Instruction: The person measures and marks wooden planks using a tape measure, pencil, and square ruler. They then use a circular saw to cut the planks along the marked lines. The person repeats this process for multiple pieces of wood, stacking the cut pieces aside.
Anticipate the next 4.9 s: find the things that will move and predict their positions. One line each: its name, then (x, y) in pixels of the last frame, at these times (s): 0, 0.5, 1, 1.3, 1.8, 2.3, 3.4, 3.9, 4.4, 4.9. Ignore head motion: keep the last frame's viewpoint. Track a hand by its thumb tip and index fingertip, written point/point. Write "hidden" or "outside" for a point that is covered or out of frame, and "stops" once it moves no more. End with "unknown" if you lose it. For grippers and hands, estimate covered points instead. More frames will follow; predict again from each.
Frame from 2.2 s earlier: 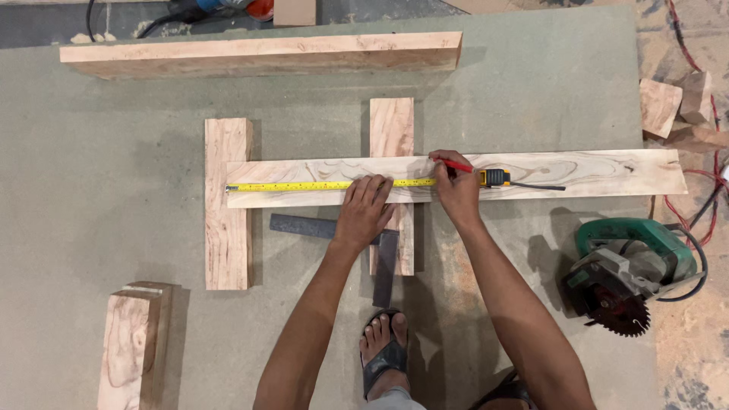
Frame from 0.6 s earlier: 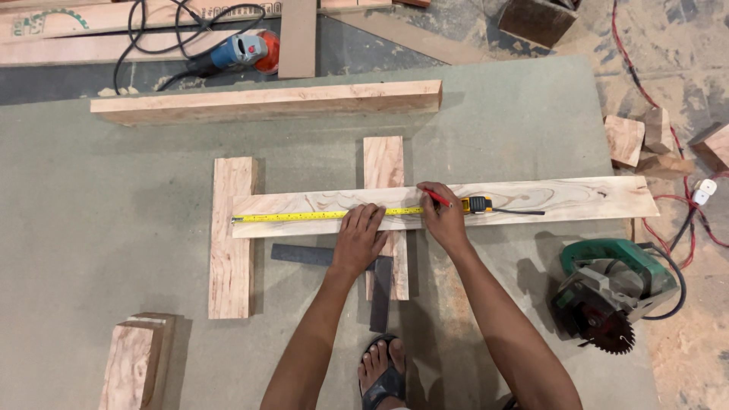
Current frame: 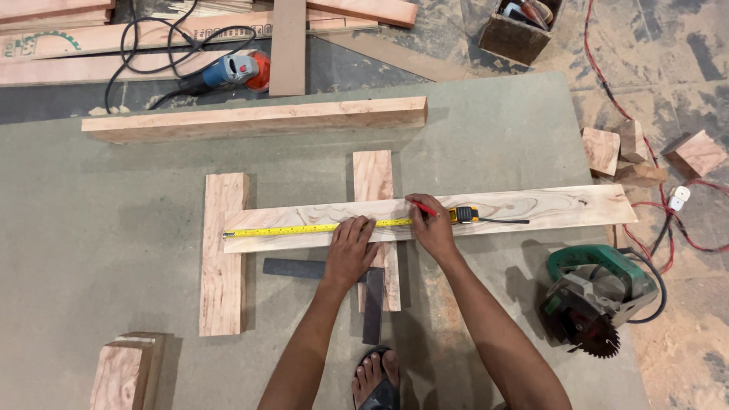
yellow and black tape measure: (462, 215) (462, 215) (462, 215) (449, 221) (426, 224) (425, 300) (431, 299) stops
red pencil: (423, 207) (423, 207) (423, 208) (431, 217) (433, 224) (424, 279) (409, 231) (404, 209) (398, 207) (400, 196)
dark metal square ruler: (367, 274) (367, 274) (367, 274) (367, 274) (353, 272) (333, 300) (374, 197) (376, 201) stops
left hand: (378, 245)/(372, 219) (380, 245)/(373, 220) (379, 246)/(373, 222) (380, 250)/(372, 225) (389, 319)/(357, 311) (338, 362)/(313, 362) (353, 191)/(345, 173) stops
right hand: (413, 206)/(409, 198) (413, 206)/(409, 198) (414, 206)/(410, 199) (433, 226)/(431, 199) (415, 226)/(420, 213) (412, 295)/(412, 271) (407, 227)/(403, 214) (402, 214)/(399, 202) (396, 213)/(392, 202) (396, 202)/(392, 196)

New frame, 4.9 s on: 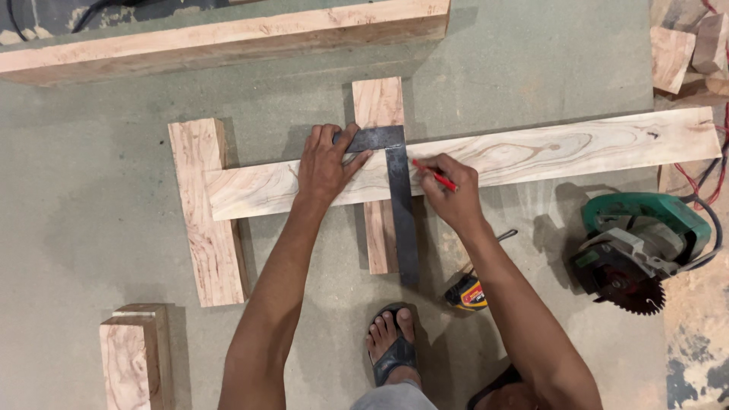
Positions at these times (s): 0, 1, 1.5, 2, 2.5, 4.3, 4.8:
red pencil: (436, 177) (438, 218) (471, 200) (320, 229) (332, 247) stops
dark metal square ruler: (398, 170) (397, 172) (368, 182) (317, 253) (328, 261) stops
green circular saw: (638, 247) (638, 247) (638, 247) (638, 247) (638, 247) (624, 190) (514, 198)
long pale plank with swirled grain: (467, 162) (467, 162) (467, 162) (467, 162) (449, 155) (487, 133) (486, 103)
left hand: (369, 154)/(354, 127) (369, 156)/(354, 130) (341, 176)/(317, 151) (292, 264)/(268, 262) (320, 208)/(282, 175) (347, 187)/(349, 134) (345, 143)/(344, 106)
right hand: (426, 173)/(421, 163) (427, 218)/(423, 208) (468, 178)/(466, 168) (337, 230)/(351, 218) (436, 200)/(444, 133) (690, 185)/(682, 177) (513, 191)/(515, 193)

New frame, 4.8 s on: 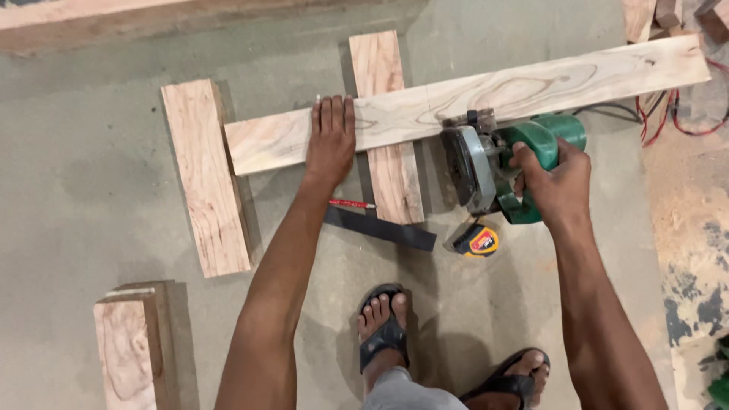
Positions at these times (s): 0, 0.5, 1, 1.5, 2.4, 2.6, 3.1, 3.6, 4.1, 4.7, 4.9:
green circular saw: (510, 166) (501, 170) (509, 173) (517, 166) (521, 163) (521, 163) (522, 158) (522, 159) (521, 158) (519, 152) (517, 151)
long pale plank with swirled grain: (467, 100) (471, 105) (479, 108) (486, 99) (490, 94) (491, 93) (492, 88) (492, 91) stops
left hand: (346, 132)/(346, 94) (345, 146)/(361, 98) (349, 150)/(366, 98) (352, 143)/(370, 91) (354, 139)/(371, 85) (354, 138)/(372, 83) (354, 135)/(372, 78) (355, 139)/(372, 81) stops
right hand: (518, 144)/(518, 149) (506, 134)/(505, 142) (513, 121)/(517, 144) (518, 110)/(514, 131) (524, 104)/(523, 132) (525, 104)/(522, 125) (525, 101)/(526, 124) (524, 102)/(528, 122) (523, 100)/(528, 119) (523, 95)/(528, 115) (523, 94)/(527, 114)

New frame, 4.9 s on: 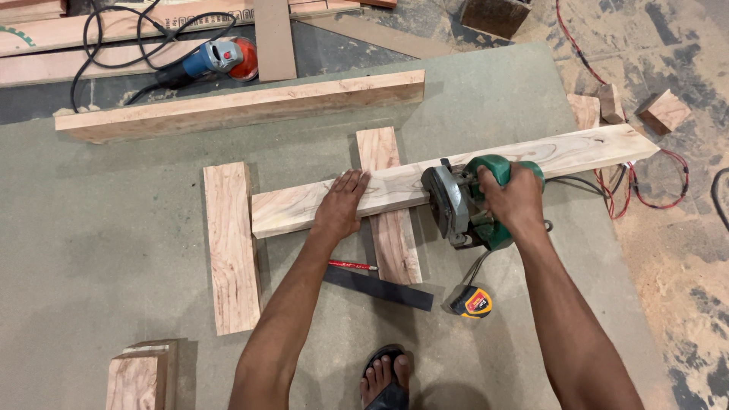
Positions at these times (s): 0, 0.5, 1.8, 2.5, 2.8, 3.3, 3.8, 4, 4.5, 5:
green circular saw: (480, 202) (477, 199) (469, 190) (467, 186) (471, 187) (471, 187) (466, 185) (464, 184) (457, 179) (451, 172)
long pale plank with swirled grain: (458, 173) (456, 176) (454, 179) (453, 180) (452, 183) (452, 185) stops
left hand: (353, 221)/(367, 175) (354, 223)/(366, 175) (352, 224)/(364, 177) (351, 226)/(363, 178) (351, 225)/(363, 179) (349, 228)/(364, 182) (349, 231)/(363, 185) (348, 231)/(363, 186) (348, 236)/(361, 188) (350, 238)/(361, 192)
right hand: (481, 168)/(489, 184) (479, 165)/(485, 183) (472, 158)/(480, 173) (468, 155)/(477, 170) (465, 155)/(475, 171) (464, 156)/(477, 173) (461, 155)/(476, 170) (461, 155)/(474, 171) (457, 154)/(473, 167) (455, 150)/(472, 163)

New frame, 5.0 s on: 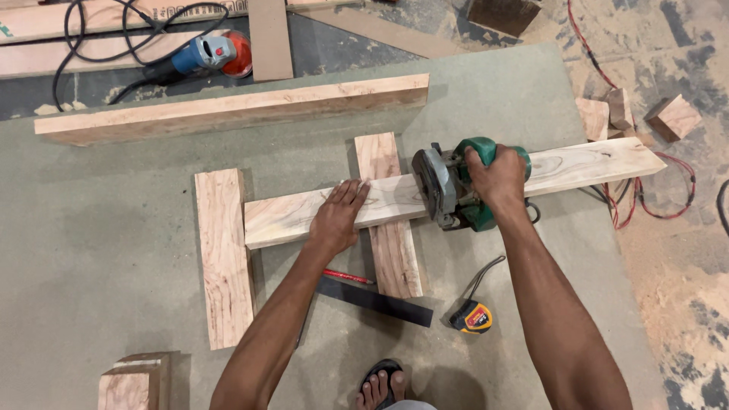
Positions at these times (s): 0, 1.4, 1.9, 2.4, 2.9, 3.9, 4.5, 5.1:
green circular saw: (467, 184) (568, 237) (552, 257) (566, 238) (556, 249) stops
long pale plank with swirled grain: (457, 188) (515, 168) (515, 168) (515, 168) (498, 168) (404, 204) (390, 200) (393, 193)
short pale plank: hidden (345, 206) (160, 265) outside outside stops
short pinkish wood block: (224, 259) (224, 259) (224, 259) (224, 259) (224, 259) (224, 259) (262, 255) (271, 246)
left hand: (352, 231)/(366, 185) (347, 237)/(359, 184) (202, 288)/(148, 229) (174, 403)/outside (381, 220)/(368, 200) (257, 247)/(227, 245) (290, 276)/(241, 259) (293, 267)/(248, 252)
right hand: (468, 148)/(485, 161) (551, 208)/(564, 223) (517, 241)/(529, 243) (521, 255)/(528, 230) (462, 206)/(453, 164) (441, 225)/(429, 177) (425, 226)/(417, 173) (360, 312)/(350, 288)

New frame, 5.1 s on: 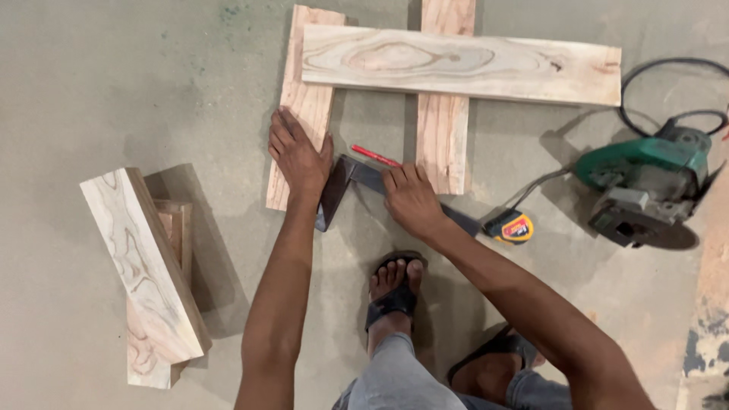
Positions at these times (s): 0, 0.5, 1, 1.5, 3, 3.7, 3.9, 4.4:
yellow and black tape measure: (510, 227) (510, 227) (505, 177) (492, 146) (427, 117) (500, 90) (501, 84) (548, 78)
red pencil: (376, 156) (404, 161) (418, 100) (414, 83) (456, 105) (534, 70) (538, 65) (589, 57)
dark metal square ruler: (370, 178) (399, 208) stops
long pale plank with swirled grain: (461, 65) (461, 65) (461, 65) (456, 76) (422, 81) stops
left hand: (328, 135)/(281, 109) (383, 164)/(387, 149) (405, 111)/(401, 69) (397, 110)/(402, 53) (404, 108)/(408, 110) (267, 95)/(265, 105) (267, 101)/(266, 114) (388, 129)/(390, 101)
right hand: (391, 196)/(386, 171) (450, 205)/(456, 191) (497, 188)/(508, 157) (489, 143)/(491, 122) (432, 120)/(431, 100) (501, 85)/(518, 62) (499, 83)/(518, 61) (544, 81)/(562, 57)

